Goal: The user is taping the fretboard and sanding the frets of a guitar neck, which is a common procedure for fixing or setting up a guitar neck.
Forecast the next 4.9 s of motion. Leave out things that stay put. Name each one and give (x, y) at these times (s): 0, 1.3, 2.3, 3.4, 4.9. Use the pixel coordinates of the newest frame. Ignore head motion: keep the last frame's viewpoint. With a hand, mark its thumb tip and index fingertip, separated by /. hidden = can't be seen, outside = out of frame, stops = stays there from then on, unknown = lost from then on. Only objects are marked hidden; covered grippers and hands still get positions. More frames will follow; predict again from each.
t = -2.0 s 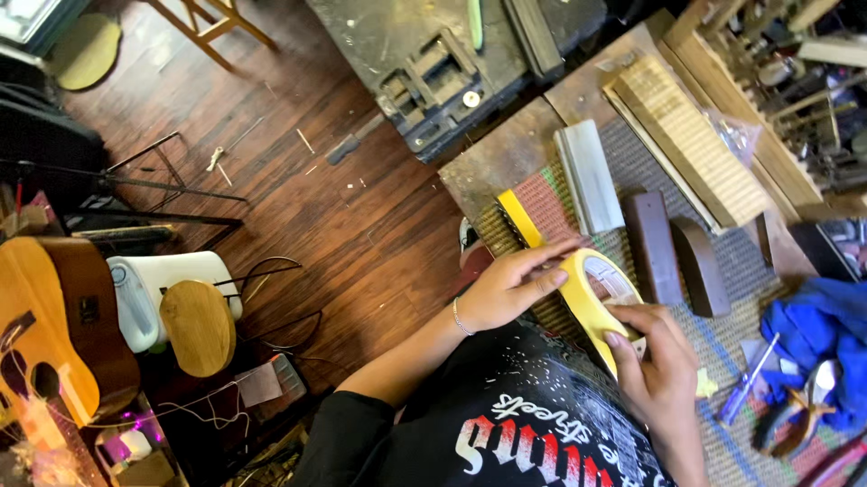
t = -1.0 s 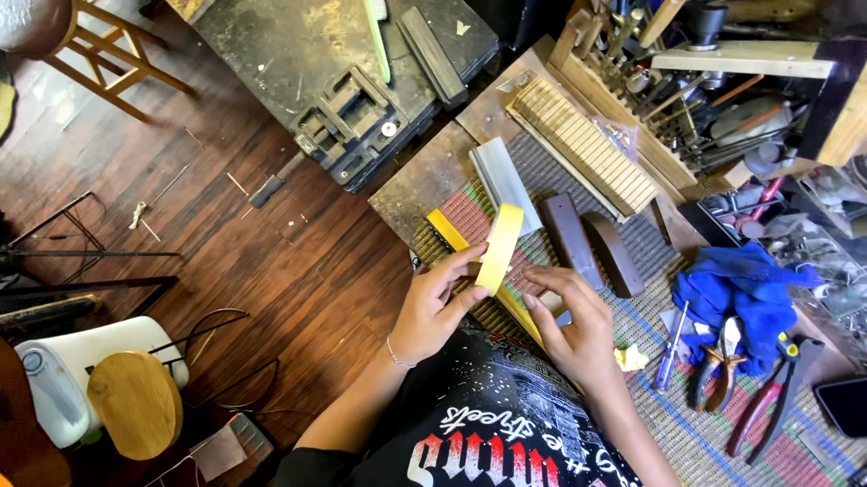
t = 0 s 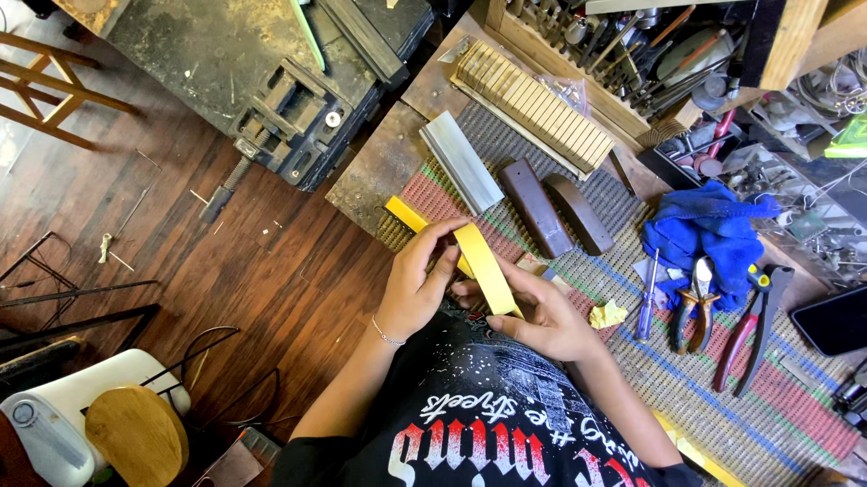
roll of yellow masking tape: (486, 273) (522, 242) (521, 264) (582, 307) (520, 298)
left hand: (458, 249)/(466, 220) (488, 262)/(490, 255) (488, 280)/(472, 246) (394, 195)/(395, 197) (383, 200)/(385, 201)
right hand: (486, 324)/(479, 248) (500, 293)/(498, 264) (502, 306)/(502, 270) (537, 328)/(518, 297) (498, 316)/(486, 297)

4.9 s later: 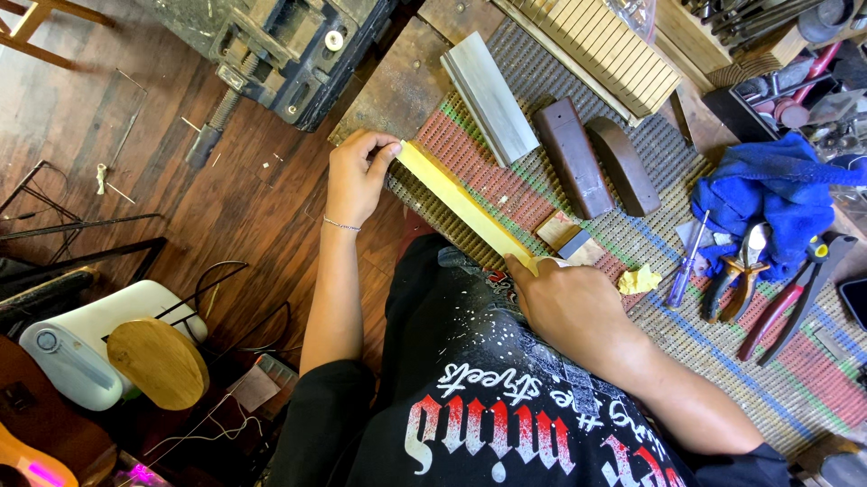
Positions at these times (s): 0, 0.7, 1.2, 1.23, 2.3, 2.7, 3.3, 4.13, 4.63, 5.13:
left hand: (397, 145)/(399, 146) (398, 146)/(400, 144) (398, 145)/(400, 147) (398, 145)/(400, 147) (398, 144)/(394, 149) (401, 144)/(393, 152) (401, 145)/(395, 153) (394, 149)/(397, 154) (410, 161)/(403, 160) (408, 157)/(416, 135)

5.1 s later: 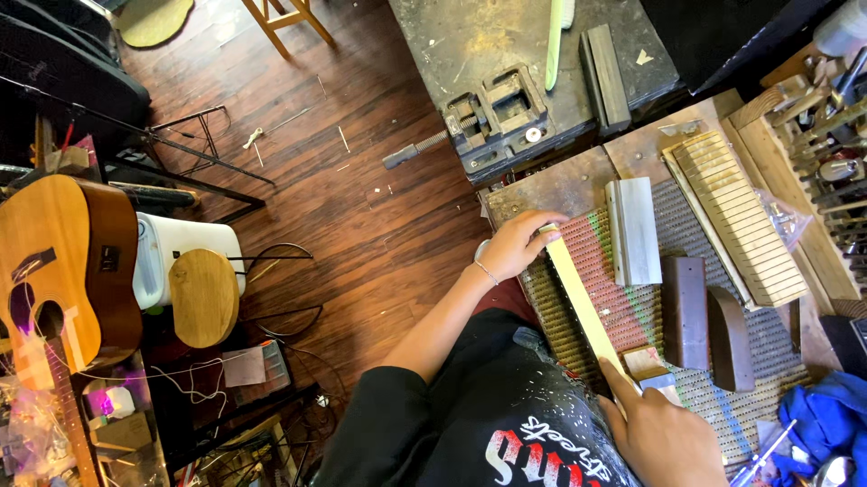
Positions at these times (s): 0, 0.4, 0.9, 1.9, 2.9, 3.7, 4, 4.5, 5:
roll of yellow masking tape: hidden hidden (700, 449) hidden outside outside outside outside outside
yellow wooden guitar neck: (610, 373) (617, 385) (616, 393) (624, 424) (621, 421) (617, 415) (614, 410) stops
left hand: (556, 232)/(567, 220) (557, 231)/(569, 220) (553, 225)/(563, 217) (549, 218)/(557, 213) (562, 237)/(553, 218) (554, 240)/(550, 216) (539, 218)/(546, 216) (538, 218)/(548, 223) (547, 224)/(548, 223)
right hand: (600, 402)/(606, 361) (636, 422)/(634, 376) (649, 449)/(650, 400) outside/(666, 480) outside/(645, 461) outside/(643, 468) outside outside outside/(636, 470)

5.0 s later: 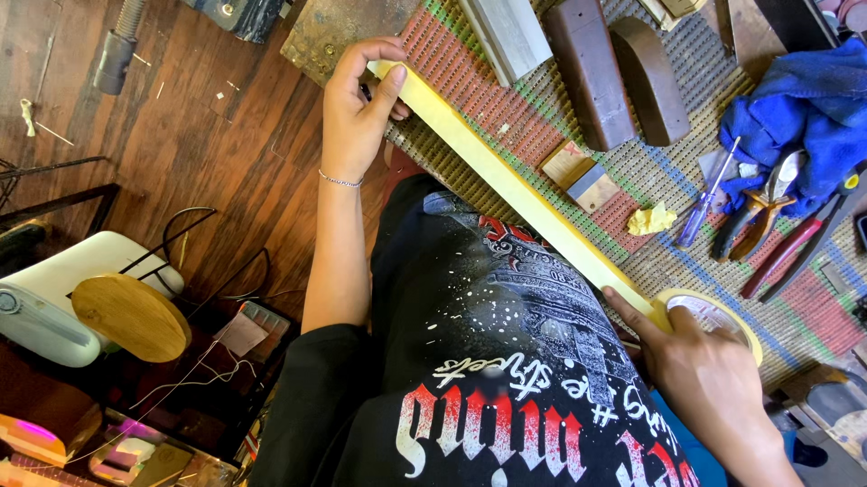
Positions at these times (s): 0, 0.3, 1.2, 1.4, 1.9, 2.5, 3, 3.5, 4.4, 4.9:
roll of yellow masking tape: (709, 325) (712, 319) (706, 318) (705, 316) (704, 317) (695, 320) (718, 321) (732, 313) (743, 308) (735, 309)
yellow wooden guitar neck: (572, 237) (570, 238) (568, 237) (567, 235) (568, 232) (564, 233) (586, 231) (626, 244) stops
left hand: (400, 66)/(403, 61) (407, 73)/(403, 62) (429, 98)/(403, 60) (431, 97)/(403, 60) (388, 57)/(396, 39) (367, 32)/(387, 26) (420, 46)/(404, 12) (465, 42)/(461, 35) (480, 37)/(474, 35) (470, 42)/(469, 39)
right hand: (644, 344)/(614, 288) (645, 339)/(616, 282) (631, 340)/(613, 282) (632, 341)/(615, 281) (634, 344)/(617, 279) (621, 328)/(611, 279) (678, 335)/(638, 280) (684, 318)/(641, 275) (699, 311)/(653, 269) (684, 308)/(643, 270)

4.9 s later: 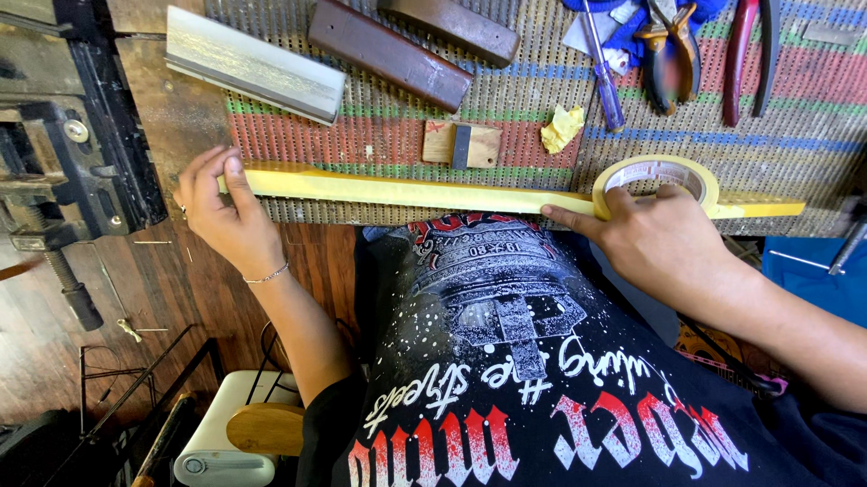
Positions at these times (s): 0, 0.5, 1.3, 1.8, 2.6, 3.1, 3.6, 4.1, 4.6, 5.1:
roll of yellow masking tape: (656, 187) (643, 201) (653, 198) (654, 188) (661, 188) (665, 187) (764, 215) (779, 244) hidden hidden
yellow wooden guitar neck: (515, 196) (505, 210) (514, 211) (519, 211) (536, 213) (540, 208) (547, 209) (523, 201) stops
left hand: (228, 159)/(236, 149) (376, 201)/(355, 170) (460, 224)/(437, 164) (465, 214)/(449, 154) (497, 222)/(494, 148) (500, 207)/(497, 139) (501, 204)/(497, 139) (504, 202)/(499, 136) (502, 193)/(499, 131) (504, 192)/(501, 131)
right hand: (607, 216)/(548, 204) (596, 235)/(538, 219) (609, 232)/(546, 215) (605, 227)/(558, 209) (627, 220)/(561, 211) (652, 216)/(620, 180) (728, 239)/(720, 166) (762, 280)/(709, 247) (731, 235)/(685, 218) (720, 226)/(682, 214)

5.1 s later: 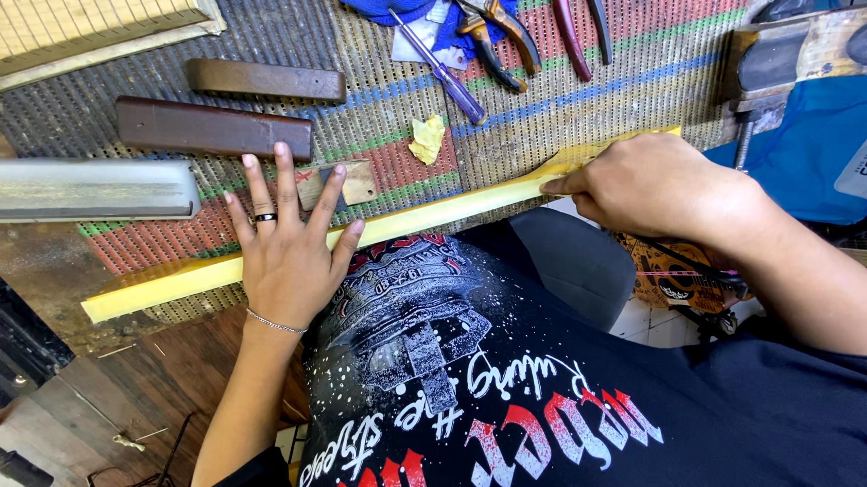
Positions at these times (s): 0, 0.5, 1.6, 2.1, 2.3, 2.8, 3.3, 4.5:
roll of yellow masking tape: hidden hidden hidden hidden hidden hidden (602, 155) (586, 199)
yellow wooden guitar neck: (393, 223) (390, 226) (414, 211) (410, 210) (409, 206) (406, 205) (407, 205) (413, 222)
left hand: (363, 223)/(340, 165) (363, 223)/(342, 165) (402, 227)/(456, 201) (457, 209)/(511, 185) (479, 194)/(535, 173) (492, 195)/(546, 169) (505, 181)/(550, 162) (516, 208)/(560, 187)
right hand: (573, 187)/(545, 182) (579, 189)/(545, 186) (580, 194)/(556, 172) (583, 189)/(555, 166) (581, 183)/(554, 165) (585, 177)/(558, 163) (589, 179)/(584, 140) (578, 206)/(600, 194)

